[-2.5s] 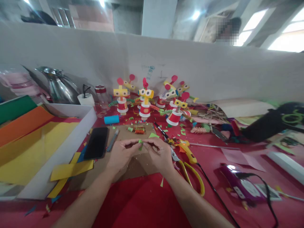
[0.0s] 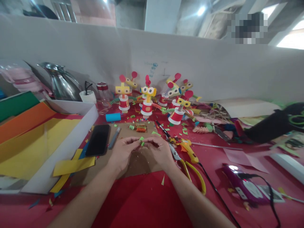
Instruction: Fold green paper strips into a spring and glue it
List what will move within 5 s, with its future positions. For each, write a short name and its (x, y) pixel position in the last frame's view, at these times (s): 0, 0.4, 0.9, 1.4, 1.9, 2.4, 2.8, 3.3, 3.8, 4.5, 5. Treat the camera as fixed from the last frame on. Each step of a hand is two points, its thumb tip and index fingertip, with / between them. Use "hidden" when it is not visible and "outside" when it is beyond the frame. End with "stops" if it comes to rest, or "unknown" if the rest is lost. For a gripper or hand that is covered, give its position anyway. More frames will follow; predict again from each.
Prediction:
left hand: (143, 140)/(142, 139) (144, 143)/(146, 138) (143, 145)/(146, 139) (145, 145)/(143, 137) (144, 144)/(143, 140) (144, 145)/(143, 139) (145, 145)/(145, 138) (145, 146)/(146, 139) (142, 144)/(140, 135) (140, 140)/(141, 140) (141, 142)/(136, 135)

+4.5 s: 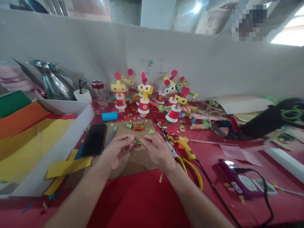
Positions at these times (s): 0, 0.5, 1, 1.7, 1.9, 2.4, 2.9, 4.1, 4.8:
small folded green paper piece: (138, 141) (138, 137) (139, 136) (132, 133) (130, 133) (130, 131) (130, 132) (134, 135) (139, 143)
scissors with red and yellow handles: (182, 163) (182, 163) (182, 163) (178, 162) (178, 164) (175, 168) (156, 166) (168, 167) (170, 168)
left hand: (137, 139)/(138, 138) (137, 140)/(133, 134) (140, 142)/(138, 136) (133, 135)/(130, 135) (133, 135)/(129, 135) (131, 134)/(128, 133) (131, 136)/(129, 134) (136, 137)/(134, 136) (138, 143)/(140, 138)
right hand: (146, 144)/(135, 139) (140, 142)/(141, 137) (141, 141)/(141, 139) (185, 176)/(182, 162) (189, 183)/(181, 164) (181, 175)/(181, 176) (152, 181)/(155, 159) (173, 175)/(168, 161) (145, 150)/(143, 142)

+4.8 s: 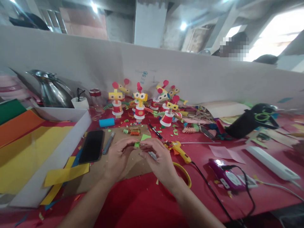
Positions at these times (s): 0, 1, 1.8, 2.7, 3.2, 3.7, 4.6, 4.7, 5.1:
yellow hot glue gun: (177, 148) (177, 148) (176, 148) (172, 149) (166, 149) (166, 150) (166, 151) (166, 150) (169, 148)
right hand: (143, 152)/(140, 144) (140, 144)/(139, 141) (178, 156)/(180, 149) (165, 158)/(169, 151) (163, 158)/(165, 149) (164, 159)/(165, 152) (164, 159)/(166, 154) (164, 159)/(166, 154) (165, 157)/(167, 150)

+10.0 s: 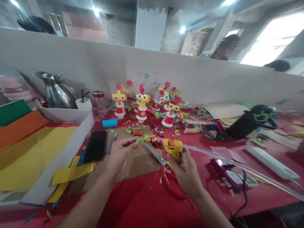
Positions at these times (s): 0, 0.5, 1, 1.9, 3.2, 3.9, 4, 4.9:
right hand: (167, 154)/(170, 150) (166, 153)/(168, 151) (167, 154)/(169, 148) (167, 152)/(169, 147) (156, 144)/(154, 143) (144, 142)/(144, 142) stops

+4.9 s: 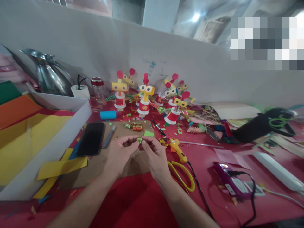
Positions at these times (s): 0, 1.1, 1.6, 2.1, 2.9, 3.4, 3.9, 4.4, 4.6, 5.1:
yellow hot glue gun: (175, 146) (175, 146) (175, 146) (175, 146) (175, 146) (176, 146) (188, 144) stops
left hand: (141, 142)/(140, 136) (140, 142)/(136, 128) (124, 150)/(131, 148) (127, 155)/(130, 150) (130, 158)/(131, 150) (126, 149)/(129, 151) stops
right hand: (142, 142)/(141, 138) (144, 143)/(140, 138) (140, 157)/(134, 156) (139, 155)/(134, 152) (140, 161)/(130, 151) (179, 152)/(180, 150) (192, 150)/(193, 147) (151, 150)/(147, 149) (160, 129)/(158, 128) (150, 125)/(152, 124)

